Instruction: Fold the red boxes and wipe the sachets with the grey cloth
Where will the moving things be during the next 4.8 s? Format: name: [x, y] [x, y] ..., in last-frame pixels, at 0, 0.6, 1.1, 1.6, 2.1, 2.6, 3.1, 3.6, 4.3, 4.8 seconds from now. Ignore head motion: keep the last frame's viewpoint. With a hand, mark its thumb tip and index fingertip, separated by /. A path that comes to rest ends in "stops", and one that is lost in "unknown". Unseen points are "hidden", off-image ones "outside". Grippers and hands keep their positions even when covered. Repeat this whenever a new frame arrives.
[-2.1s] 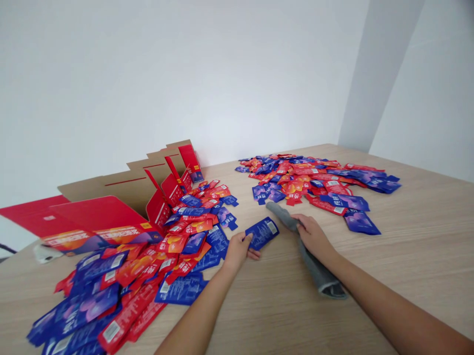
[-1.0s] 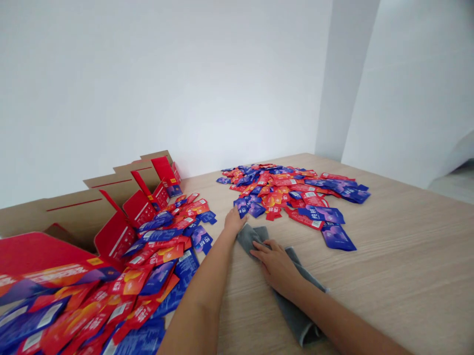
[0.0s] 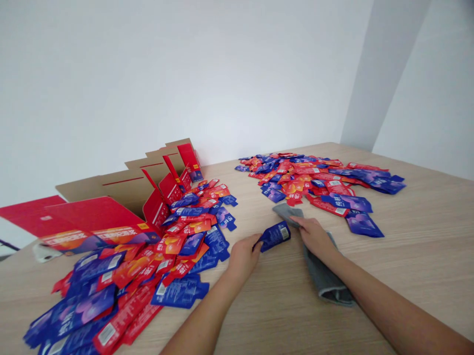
grey cloth: [317, 264] [321, 264] [316, 267] [320, 262] [300, 266] [303, 272] [310, 265] [314, 259] [320, 268] [320, 260]
blue sachet: [274, 236] [262, 224] hidden hidden hidden hidden hidden hidden hidden hidden
blue sachet: [275, 194] [275, 194] [275, 194] [272, 205] [268, 244] [259, 237] [208, 198] [241, 236] stops
red sachet: [294, 198] [294, 198] [294, 198] [294, 198] [294, 198] [294, 198] [294, 198] [295, 195] [257, 228] [268, 233]
left hand: [261, 243]/[266, 241] [249, 228]/[251, 238] [270, 200]/[262, 192] [262, 218]/[269, 211] [255, 256]/[262, 253] [255, 245]/[254, 245] [210, 215]/[213, 218] [300, 202]/[296, 189] [257, 235]/[259, 239] [258, 245]/[263, 242]
right hand: [303, 227]/[287, 216] [303, 234]/[289, 223] [297, 235]/[285, 225] [307, 224]/[294, 213] [274, 258]/[256, 243] [286, 240]/[269, 222] [291, 243]/[278, 229] [278, 247]/[270, 238] [301, 227]/[288, 216] [302, 229]/[286, 218]

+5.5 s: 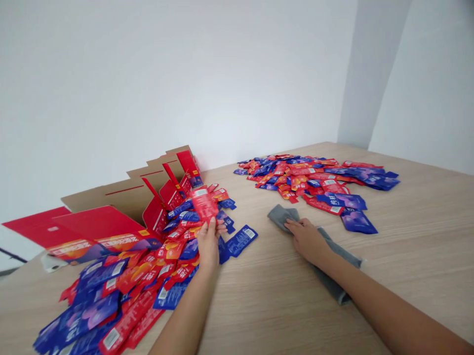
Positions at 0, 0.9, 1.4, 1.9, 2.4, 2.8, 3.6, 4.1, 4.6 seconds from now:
grey cloth: hidden [321, 256] [305, 247] [310, 246] [300, 250] [308, 243] [311, 243] [305, 248] [294, 250]
red sachet: [289, 195] [289, 191] [278, 240] [275, 247] [233, 221] [198, 198] hidden hidden hidden
blue sachet: hidden hidden [266, 189] [266, 189] [266, 189] [266, 189] [262, 195] [265, 243] [260, 248]
left hand: [220, 221]/[225, 222] [296, 205]/[298, 199] [268, 262]/[277, 253] [274, 270]/[271, 244] unknown

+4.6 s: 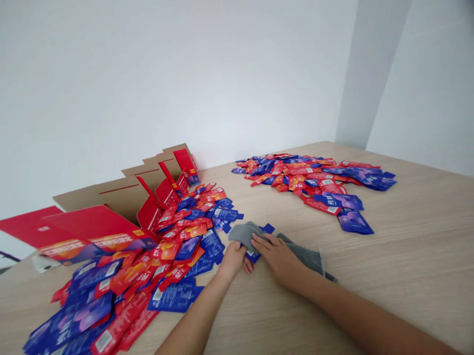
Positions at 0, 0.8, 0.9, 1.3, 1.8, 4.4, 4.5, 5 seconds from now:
grey cloth: [290, 250] [305, 248] [302, 248] [307, 251] [304, 248] [300, 252] [307, 250] [294, 254]
blue sachet: [256, 248] [181, 207] [181, 207] hidden hidden hidden hidden hidden
red sachet: [322, 206] [324, 205] [321, 207] [264, 206] [258, 247] hidden hidden hidden
blue sachet: hidden [348, 202] [348, 202] [348, 202] [348, 202] [305, 201] [290, 196] [262, 243]
left hand: [255, 244]/[253, 251] [312, 205]/[315, 198] [311, 206]/[315, 199] [256, 211]/[257, 214] [254, 249]/[255, 253] [297, 208]/[299, 209] [278, 201]/[283, 203] [262, 251]/[262, 253]
right hand: [273, 255]/[254, 240] [269, 246]/[258, 236] [267, 245]/[256, 236] [284, 235]/[271, 228] [281, 249]/[264, 235] [268, 255]/[254, 247] [278, 250]/[263, 241] [274, 260]/[252, 244]

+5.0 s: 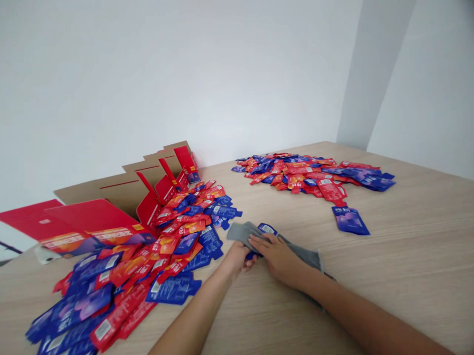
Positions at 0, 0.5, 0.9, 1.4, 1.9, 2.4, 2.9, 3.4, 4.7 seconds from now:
grey cloth: [290, 250] [299, 246] [309, 238] [278, 241] [299, 245] [294, 245] [308, 240] [295, 243] [307, 247]
blue sachet: [259, 240] [262, 243] [232, 208] hidden hidden hidden hidden hidden hidden
blue sachet: [350, 221] [350, 221] [350, 221] [351, 221] [303, 206] [264, 240] [263, 235] [258, 245] hidden
left hand: [258, 247]/[259, 249] [248, 251]/[255, 241] [223, 214]/[224, 226] [359, 235]/[349, 214] [292, 212]/[304, 204] [257, 258]/[262, 246] [247, 246]/[255, 246] [252, 242]/[250, 249] [271, 200]/[273, 205]
right hand: [270, 256]/[249, 240] [280, 240]/[260, 226] [290, 233]/[275, 223] [265, 250]/[255, 239] [272, 250]/[258, 238] [281, 232]/[266, 216] [287, 234]/[274, 222] [277, 245]/[260, 232] [283, 238]/[268, 228]

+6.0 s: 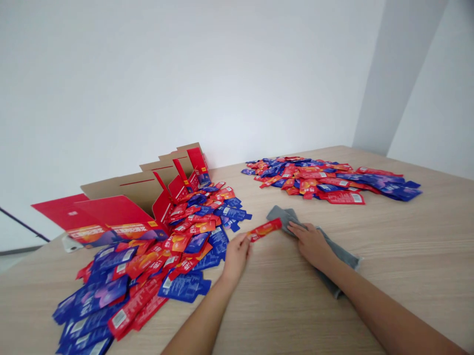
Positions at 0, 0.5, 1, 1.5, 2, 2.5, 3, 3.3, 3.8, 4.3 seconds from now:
grey cloth: [322, 247] [315, 246] [314, 243] [320, 248] [320, 247] [310, 248] [321, 244] [311, 232] [301, 225] [301, 225]
red sachet: hidden hidden [281, 183] [257, 211] [269, 238] [279, 247] [183, 200] [185, 208] stops
pile of red and blue sachets: [326, 178] [326, 178] [326, 178] [326, 178] [326, 178] [326, 178] [326, 178] [326, 178] [326, 178] [305, 173]
left hand: [248, 234]/[255, 241] [263, 209]/[260, 204] [290, 187]/[292, 184] [256, 212]/[258, 220] [258, 239]/[264, 244] [266, 250]/[274, 250] [210, 210]/[216, 212] [258, 218]/[259, 223] [251, 184]/[253, 186] unknown
right hand: [302, 239]/[287, 226] [291, 244]/[277, 231] [282, 241]/[272, 228] [304, 228]/[292, 216] [299, 236]/[285, 224] [293, 244]/[275, 236] [293, 228]/[289, 221] [287, 228]/[280, 219] [289, 194]/[284, 187] [296, 166]/[300, 162]

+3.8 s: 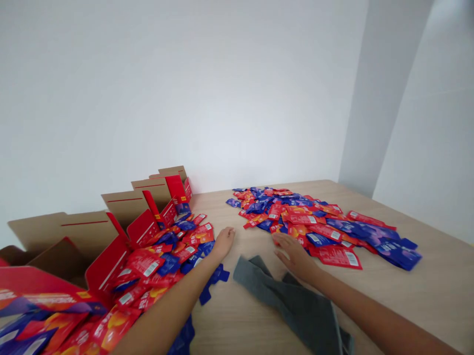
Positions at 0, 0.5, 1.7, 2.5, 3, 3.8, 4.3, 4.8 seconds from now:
grey cloth: [290, 301] [290, 301] [290, 301] [315, 324] outside outside outside outside
pile of red and blue sachets: [307, 223] [299, 223] [341, 255] stops
red sachet: hidden hidden [292, 333] outside outside outside outside outside
red sachet: hidden hidden hidden hidden [274, 276] [274, 276] [278, 275] [274, 350]
right hand: [277, 251]/[271, 238] [285, 205]/[289, 200] outside [307, 319]/[281, 298] outside/[276, 354] outside/[311, 338] outside outside

